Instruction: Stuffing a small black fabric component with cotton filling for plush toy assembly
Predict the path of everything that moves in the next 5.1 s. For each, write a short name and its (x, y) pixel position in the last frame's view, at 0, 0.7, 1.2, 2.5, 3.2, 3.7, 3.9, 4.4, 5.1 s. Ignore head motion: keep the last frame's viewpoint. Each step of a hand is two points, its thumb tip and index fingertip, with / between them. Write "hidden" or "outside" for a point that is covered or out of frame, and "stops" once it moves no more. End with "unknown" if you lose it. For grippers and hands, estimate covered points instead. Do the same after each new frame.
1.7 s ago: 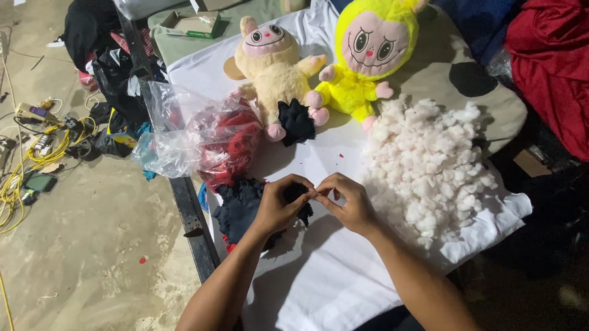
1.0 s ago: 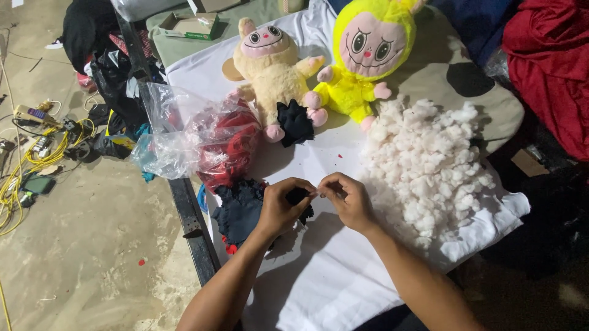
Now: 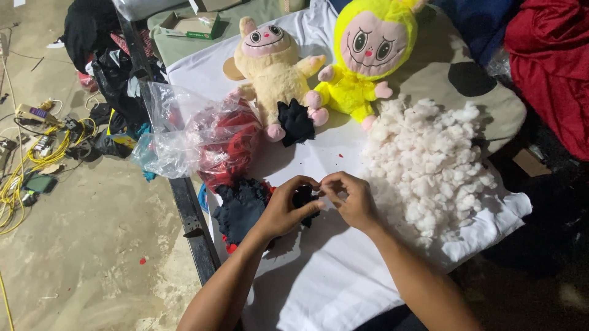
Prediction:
small black fabric pouch: (306, 200) (311, 197) (308, 190) (311, 193) stops
left hand: (325, 203)/(318, 185) (314, 217)/(315, 187) (312, 204)/(312, 178) (316, 212)/(318, 180) stops
right hand: (326, 188)/(322, 185) (331, 177)/(327, 177) (328, 185)/(337, 180) (315, 207)/(324, 201) (321, 196)/(331, 209) (320, 199)/(324, 192) (318, 200)/(330, 210) (316, 200)/(325, 192) (316, 201)/(326, 196)

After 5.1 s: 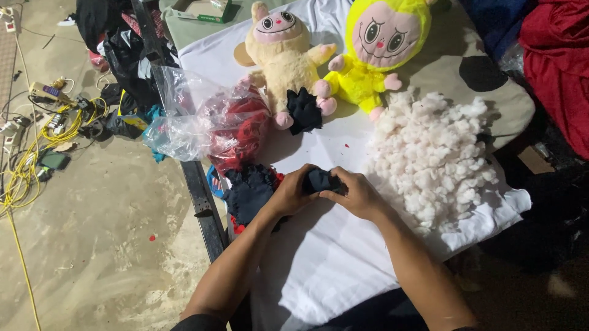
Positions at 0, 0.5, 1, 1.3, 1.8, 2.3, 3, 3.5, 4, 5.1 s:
small black fabric pouch: (320, 181) (321, 182) (312, 170) (321, 207) (323, 188) (319, 181) (319, 178) (318, 179) (318, 176) (320, 182)
left hand: (320, 198)/(320, 171) (325, 200)/(324, 174) (320, 180)/(309, 167) (317, 222)/(321, 197) (319, 201)/(323, 175) (317, 194)/(319, 166) (318, 191)/(319, 164) (318, 192)/(321, 164) (319, 189)/(320, 162) (314, 199)/(318, 164)
right hand: (321, 189)/(332, 185) (331, 188)/(347, 201) (343, 182)/(338, 168) (327, 180)/(326, 168) (334, 173)/(328, 173) (332, 169)/(332, 165) (332, 173)/(335, 172) (331, 173)/(330, 172) (333, 172)/(331, 172) (321, 191)/(331, 195)

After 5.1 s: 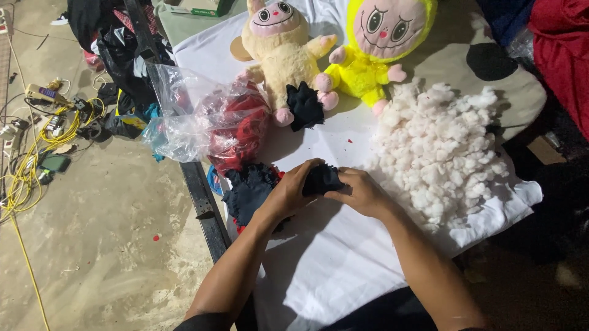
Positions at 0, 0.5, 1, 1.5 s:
left hand: (317, 198)/(321, 162) (316, 194)/(323, 160) (316, 188)/(313, 149) (318, 191)/(319, 158)

